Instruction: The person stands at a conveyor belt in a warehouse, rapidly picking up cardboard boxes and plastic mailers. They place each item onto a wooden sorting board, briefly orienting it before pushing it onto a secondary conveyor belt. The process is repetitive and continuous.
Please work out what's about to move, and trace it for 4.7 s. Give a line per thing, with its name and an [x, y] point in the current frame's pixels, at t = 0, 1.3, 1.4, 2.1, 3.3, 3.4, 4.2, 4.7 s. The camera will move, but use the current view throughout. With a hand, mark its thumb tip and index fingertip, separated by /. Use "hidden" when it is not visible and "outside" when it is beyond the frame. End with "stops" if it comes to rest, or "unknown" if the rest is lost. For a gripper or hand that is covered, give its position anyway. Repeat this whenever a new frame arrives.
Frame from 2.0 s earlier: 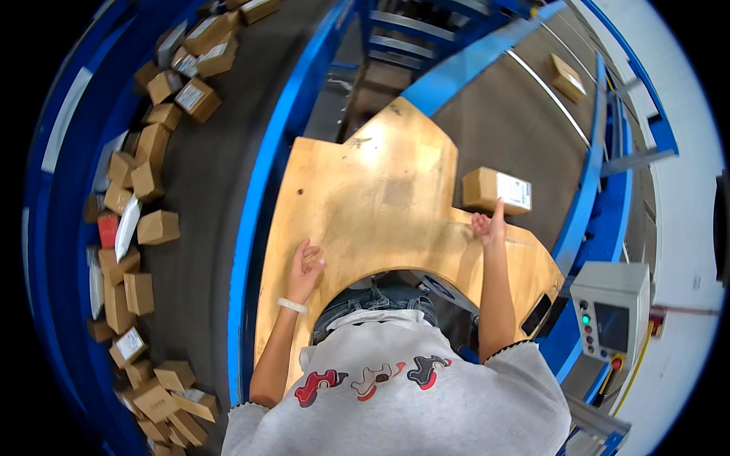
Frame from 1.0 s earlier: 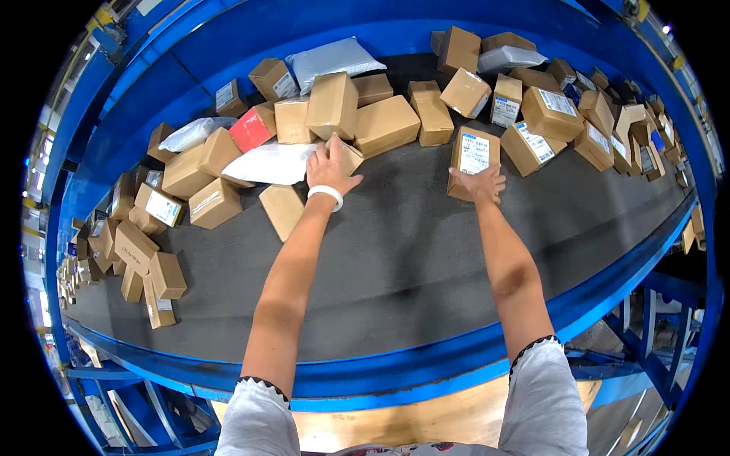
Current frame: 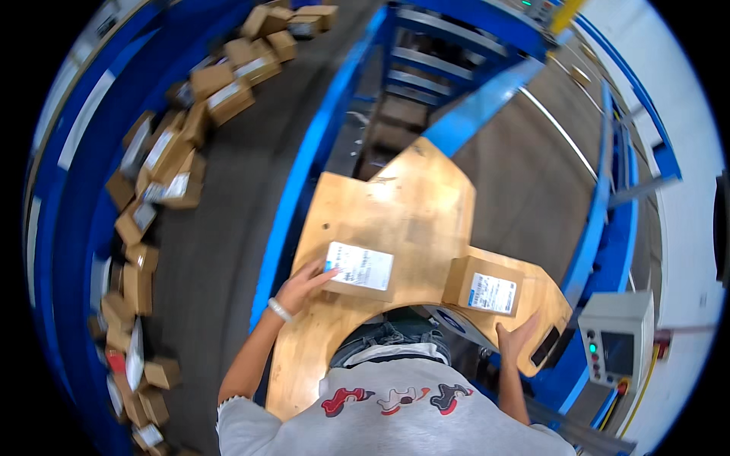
cardboard box with blue and white label: [485, 286] [552, 68] [552, 68] hidden hidden hidden hidden hidden
taped cardboard box with white label: [358, 270] [494, 176] [498, 173] [432, 77] [432, 77] [432, 77] [432, 77] hidden
cardboard box with blue and white label: hidden hidden hidden [250, 89] [451, 133] [466, 144] [542, 113] [542, 113]
cardboard box with blue and white label: hidden hidden hidden [220, 110] [273, 93] [296, 77] [437, 72] [508, 108]
left hand: [316, 286]/[332, 272] [322, 209]/[322, 200] [319, 207]/[319, 199] [227, 165]/[216, 155] [265, 123]/[253, 106] [282, 109]/[269, 91] [414, 98]/[411, 85] [482, 120]/[482, 109]
right hand: [495, 324]/[532, 302] [495, 195]/[484, 207] [500, 187]/[488, 202] [279, 106]/[278, 87] [472, 160]/[479, 136] [487, 173]/[501, 152] [492, 148]/[484, 148] [502, 138]/[503, 154]

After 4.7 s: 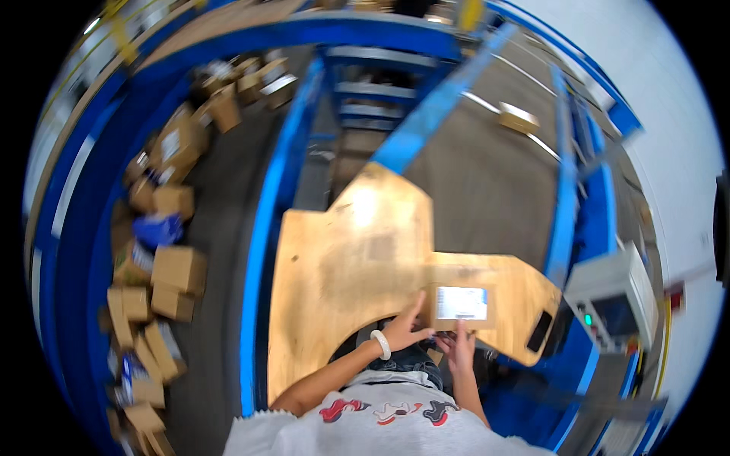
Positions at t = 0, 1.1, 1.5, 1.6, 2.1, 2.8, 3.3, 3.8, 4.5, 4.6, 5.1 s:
cardboard box with blue and white label: [461, 306] [419, 137] [419, 137] [419, 137] [419, 137] [419, 137] hidden hidden hidden hidden hidden
large cardboard box with small label: [179, 269] [179, 269] [182, 258] [185, 213] [427, 104] [478, 113] [497, 31] stops
small cardboard box with white label: [172, 302] [184, 310] [202, 325] [205, 304] [353, 149] [396, 132] [423, 139] [466, 131] [498, 136] [511, 126] [521, 69]
cardboard box with large shipping label: [278, 90] [278, 90] [278, 90] [278, 90] [278, 90] [278, 90] [317, 115] [323, 111] [426, 141] [426, 141] [435, 119]
oblong cardboard box with white label: hidden [311, 79] [311, 79] [311, 79] [311, 79] [311, 79] [311, 79] [311, 79] [306, 93] [303, 100] [328, 65]
left hand: [427, 330]/[416, 293] [173, 313]/[182, 315] [199, 320]/[202, 318] [205, 299]/[206, 299] [337, 131]/[343, 135] [393, 123]/[394, 96] [322, 109]/[311, 90] [334, 101]/[328, 82] [304, 104]/[298, 88] [293, 110]/[288, 90] [330, 68]/[323, 60]
right hand: [461, 321]/[466, 320] [198, 246]/[210, 253] [205, 257]/[201, 247] [222, 225]/[211, 208] [449, 153]/[453, 115] [486, 158]/[489, 174] [475, 103]/[480, 107] [459, 127]/[468, 111] [498, 129]/[494, 138] [505, 124]/[503, 132] [416, 102]/[419, 93]

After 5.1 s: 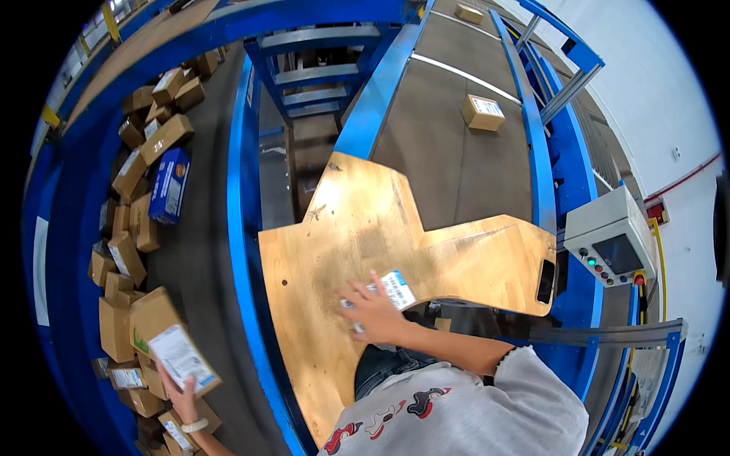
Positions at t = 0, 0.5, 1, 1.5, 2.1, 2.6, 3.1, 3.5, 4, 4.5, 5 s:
cardboard box with large shipping label: [382, 299] [453, 262] [475, 119] [475, 119] [475, 119] hidden hidden hidden hidden hidden hidden
oblong cardboard box with white label: [180, 356] [332, 280] [338, 245] [452, 203] [433, 72] [433, 72] [433, 72] [433, 72] [433, 72] [433, 72] hidden
blue box with cartoon lion: [169, 185] [169, 185] [169, 185] [169, 185] [169, 185] [169, 185] [194, 262] [194, 246] [320, 113] [337, 104] [369, 73]
large flat printed cardboard box: [167, 138] [167, 138] [167, 138] [167, 138] [167, 138] [167, 138] [170, 138] [268, 41] [434, 78] [435, 47] outside
left hand: [194, 374]/[167, 354] [315, 303]/[286, 290] [323, 275]/[304, 263] [383, 246]/[374, 230] [314, 227]/[315, 225] [199, 233]/[174, 226] [194, 249]/[166, 238] [199, 230]/[174, 225] [310, 76]/[317, 72] [311, 83]/[296, 75] [343, 67]/[329, 61]
right hand: [353, 333]/[342, 311] [458, 275]/[459, 278] [441, 220]/[436, 230] [451, 227]/[456, 237] [395, 175]/[397, 176] [234, 163]/[220, 129] [190, 145]/[193, 130] [308, 49]/[304, 53] [469, 102]/[469, 108] [439, 88]/[440, 100] [413, 88]/[409, 98]

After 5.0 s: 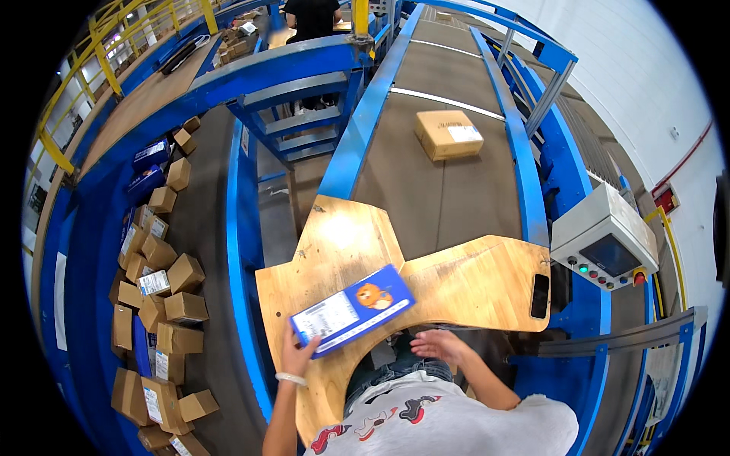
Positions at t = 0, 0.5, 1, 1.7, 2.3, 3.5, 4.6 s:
blue box with cartoon lion: [351, 310] [427, 251] [425, 186] [425, 186] [425, 186] hidden hidden
taped cardboard box with white label: hidden [190, 290] [190, 290] [190, 256] [442, 149] [467, 76] [467, 76]
cardboard box with blue and white label: hidden [191, 328] [191, 328] [196, 337] [362, 150] [391, 122] outside
left hand: [320, 338]/[291, 316] [379, 307]/[367, 286] [241, 379]/[230, 381] [203, 334]/[187, 352] [336, 184]/[337, 153] [386, 137]/[385, 113] [344, 121]/[339, 118]
right hand: [424, 330]/[419, 330] [436, 265]/[442, 262] [287, 240]/[286, 223] [201, 232]/[209, 249] [455, 187]/[461, 152] [431, 133]/[426, 145] [400, 76]/[400, 80]

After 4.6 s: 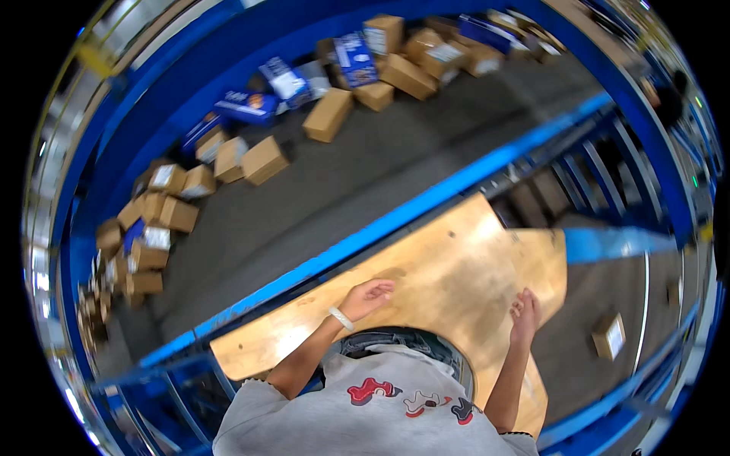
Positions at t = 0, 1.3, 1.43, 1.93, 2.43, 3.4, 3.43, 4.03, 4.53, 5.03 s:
taped cardboard box with white label: [374, 95] [523, 116] [581, 190] [636, 302] [719, 244] [719, 244] [719, 244] hidden hidden hidden
oblong cardboard box with white label: [328, 114] [439, 111] [512, 163] [579, 213] [602, 218] [694, 264] stops
small cardboard box with white label: hidden hidden hidden [531, 60] [531, 60] [531, 60] [531, 60] [531, 60] [547, 81] [676, 212]
cardboard box with blue and white label: hidden hidden hidden [506, 55] [506, 55] [506, 55] [506, 55] [487, 53] [506, 78] [653, 113]
left hand: [383, 295]/[388, 279] [374, 151]/[406, 152] [440, 169]/[460, 184] [530, 191]/[526, 170] [557, 210]/[560, 185] [566, 222]/[563, 217] [571, 225]/[567, 221] [456, 86]/[451, 56] [473, 120]/[458, 90] [616, 118]/[606, 107]
right hand: [530, 290]/[529, 286] [557, 144]/[535, 138] [596, 226]/[578, 219] [587, 332]/[578, 339] [595, 303]/[589, 300] [611, 231]/[608, 233] [607, 222]/[604, 225] [541, 88]/[543, 68] [544, 101]/[537, 77] [658, 246]/[668, 231]

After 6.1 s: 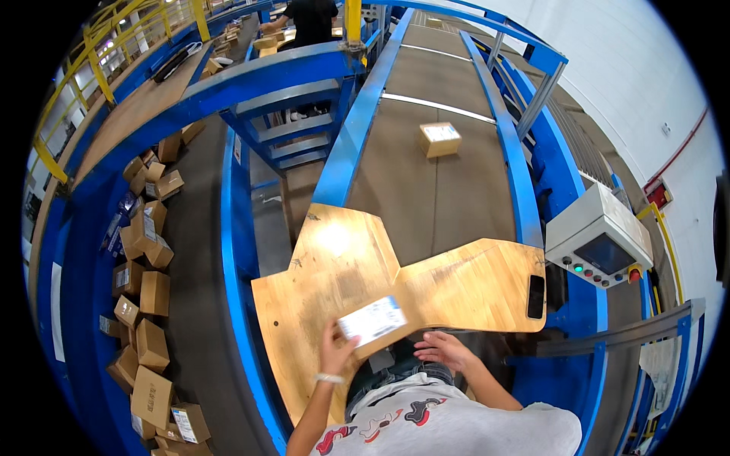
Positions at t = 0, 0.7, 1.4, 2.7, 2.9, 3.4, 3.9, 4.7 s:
cardboard box with blue and white label: [376, 323] [429, 201] [283, 145] hidden hidden hidden hidden hidden
cardboard box with large shipping label: [154, 293] [154, 293] [138, 285] [376, 149] [374, 136] [352, 71] stops
cardboard box with blue and white label: [152, 344] [152, 344] [141, 331] [289, 122] [292, 112] [304, 108] [322, 110] [392, 93]
small taped cardboard box: hidden [183, 182] [183, 182] [183, 182] [183, 182] [183, 182] [182, 188] [304, 116]
left hand: [358, 338]/[331, 316] [327, 318]/[321, 308] [161, 354]/[139, 354] [293, 165]/[289, 147] [291, 137]/[274, 130] [296, 122]/[287, 119] [193, 198]/[194, 183] [298, 127]/[288, 128]
right hand: [425, 335]/[421, 336] [438, 203]/[430, 215] [176, 288]/[148, 280] [410, 151]/[394, 167] [391, 147]/[388, 162] [316, 113]/[318, 101] [332, 127]/[329, 107] [397, 106]/[398, 112]

